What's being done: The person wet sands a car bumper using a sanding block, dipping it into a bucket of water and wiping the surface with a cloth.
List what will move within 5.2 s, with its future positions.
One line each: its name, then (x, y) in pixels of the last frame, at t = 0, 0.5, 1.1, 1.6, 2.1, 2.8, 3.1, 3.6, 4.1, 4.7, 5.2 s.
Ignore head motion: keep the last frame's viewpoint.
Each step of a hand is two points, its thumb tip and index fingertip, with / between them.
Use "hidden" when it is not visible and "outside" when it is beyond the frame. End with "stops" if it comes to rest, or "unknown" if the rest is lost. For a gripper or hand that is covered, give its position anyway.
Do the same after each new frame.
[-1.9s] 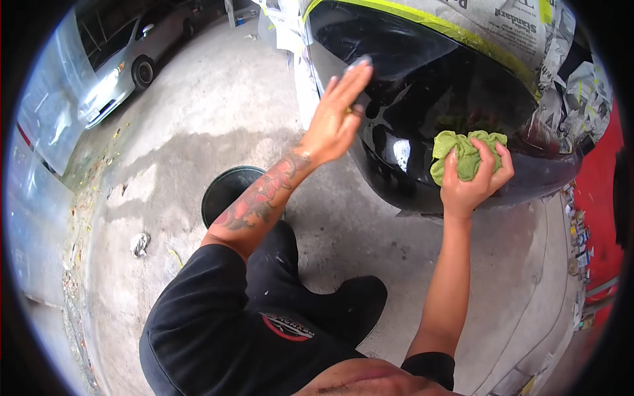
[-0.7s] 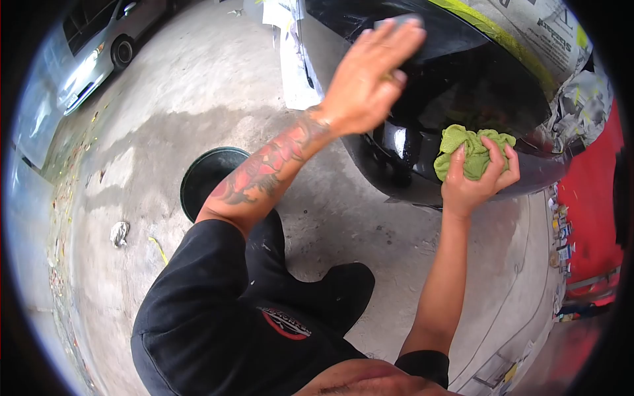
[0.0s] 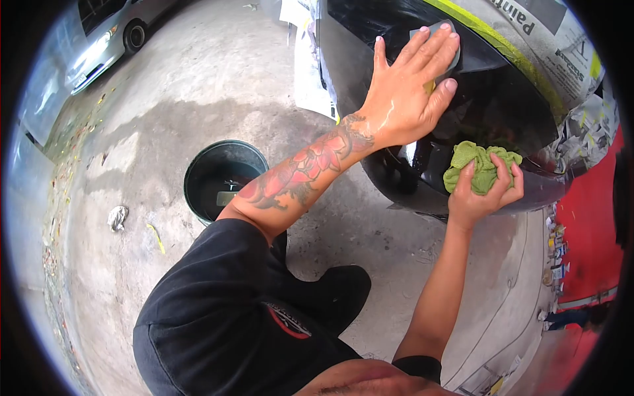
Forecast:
gray sanding block: (436, 51) (443, 51) (418, 46) (375, 20) (349, 20) (336, 23) (333, 21) outside outside (400, 35) (443, 55)
left hand: (450, 90)/(452, 40) (442, 81)/(463, 42) (439, 76)/(428, 32) (387, 30)/(376, 11) (358, 25)/(354, 11) (338, 26)/(336, 13) (338, 18)/(333, 10) outside (398, 3)/outside (408, 69)/(414, 25) (440, 105)/(468, 52)

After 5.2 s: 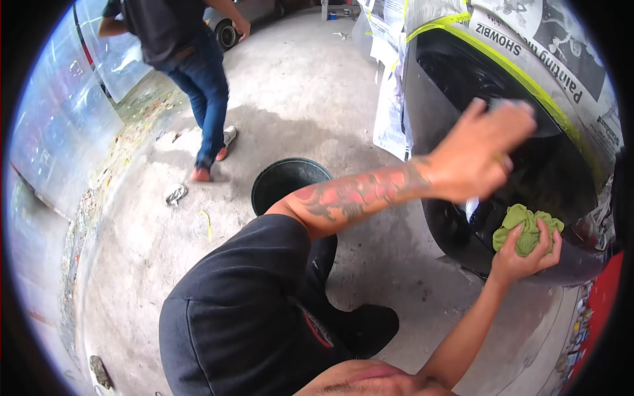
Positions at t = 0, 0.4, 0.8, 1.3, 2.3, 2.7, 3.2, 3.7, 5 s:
gray sanding block: (509, 121) (485, 130) (467, 123) (464, 115) (437, 92) (429, 83) (427, 73) (417, 67) (278, 202)
green cloth: (526, 230) (526, 229) (527, 229) (527, 230) (526, 230) (526, 230) (526, 232) (527, 232) (309, 233)
left hand: (501, 166)/(530, 120) (475, 169)/(505, 129) (461, 159)/(481, 119) (454, 145)/(476, 105) (435, 111)/(443, 84) (430, 100)/(435, 78) (428, 82)/(430, 66) (416, 72)/(422, 72) (276, 208)/(272, 192)
right hand: (524, 223)/(542, 219) (522, 223)/(541, 219) (521, 222)/(541, 218) (522, 223)/(540, 217) (523, 225)/(540, 218) (525, 228)/(541, 219) (524, 230)/(541, 221) (524, 230)/(541, 222) (303, 231)/(308, 229)

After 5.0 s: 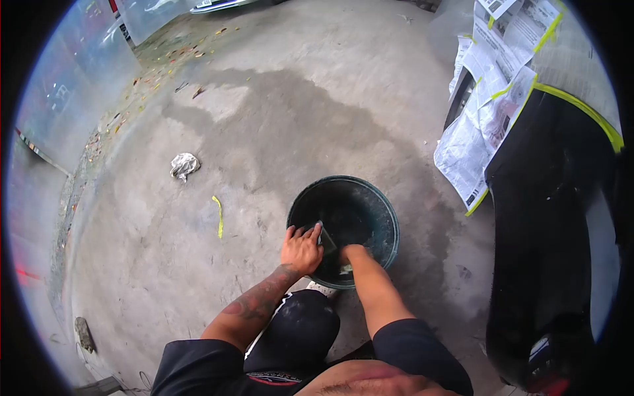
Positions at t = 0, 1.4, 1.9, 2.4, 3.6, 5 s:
gray sanding block: (323, 240) (482, 227) (602, 286) hidden (608, 264) (603, 225)
green cloth: (346, 267) hidden (553, 371) stops
left hand: (320, 247)/(318, 223) (484, 235)/(487, 210) unknown

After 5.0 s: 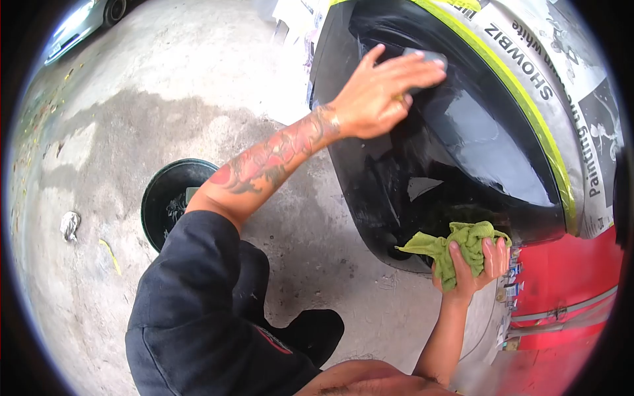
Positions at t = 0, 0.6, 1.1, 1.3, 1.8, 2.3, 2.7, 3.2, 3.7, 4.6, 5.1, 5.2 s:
gray sanding block: (423, 72) (359, 29) (357, 28) (358, 5) (386, 12) (368, 34) (357, 37) (352, 30) (368, 40) (439, 90) (483, 140) (433, 90)
left hand: (408, 95)/(441, 76) (361, 44)/(364, 21) (363, 43)/(365, 19) (364, 9)/outside (391, 30)/(387, 2) (368, 48)/(369, 24) (357, 43)/(356, 26) (358, 39)/(356, 30) (374, 54)/(371, 31) (411, 125)/(461, 87) (435, 181)/(500, 150) (407, 128)/(452, 88)

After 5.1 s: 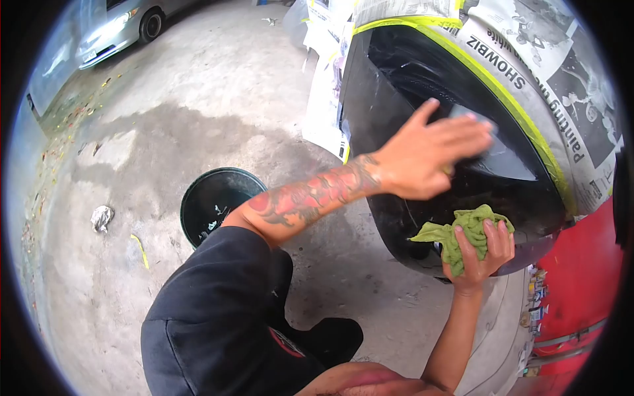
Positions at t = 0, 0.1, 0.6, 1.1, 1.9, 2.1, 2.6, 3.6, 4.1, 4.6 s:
gray sanding block: (472, 134) (430, 100) (412, 106) (406, 105) (369, 62) (374, 35) (401, 37) (403, 65) (386, 69) (374, 72)
left hand: (436, 173)/(487, 140) (413, 133)/(446, 96) (403, 139)/(423, 97) (399, 132)/(409, 96) (370, 70)/(373, 54) (379, 45)/(377, 37) (406, 50)/(403, 33) (405, 84)/(408, 54) (395, 76)/(388, 59) (383, 72)/(373, 62)

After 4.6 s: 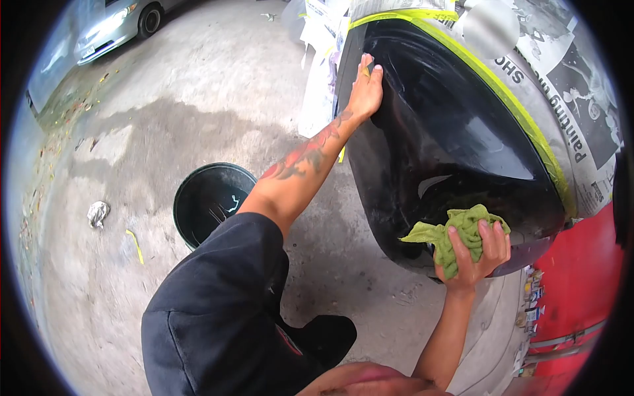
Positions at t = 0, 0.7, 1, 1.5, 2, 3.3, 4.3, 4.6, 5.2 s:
gray sanding block: (368, 66) (367, 30) (391, 28) (377, 29) (419, 84) (419, 120) (367, 53) (366, 28) (474, 111)
left hand: (377, 67)/(367, 57) (375, 37)/(375, 33) (399, 41)/(393, 20) (387, 34)/(377, 19) (423, 104)/(428, 73) (404, 156)/(429, 111) (372, 56)/(367, 46) (373, 31)/(366, 25) (476, 157)/(495, 106)

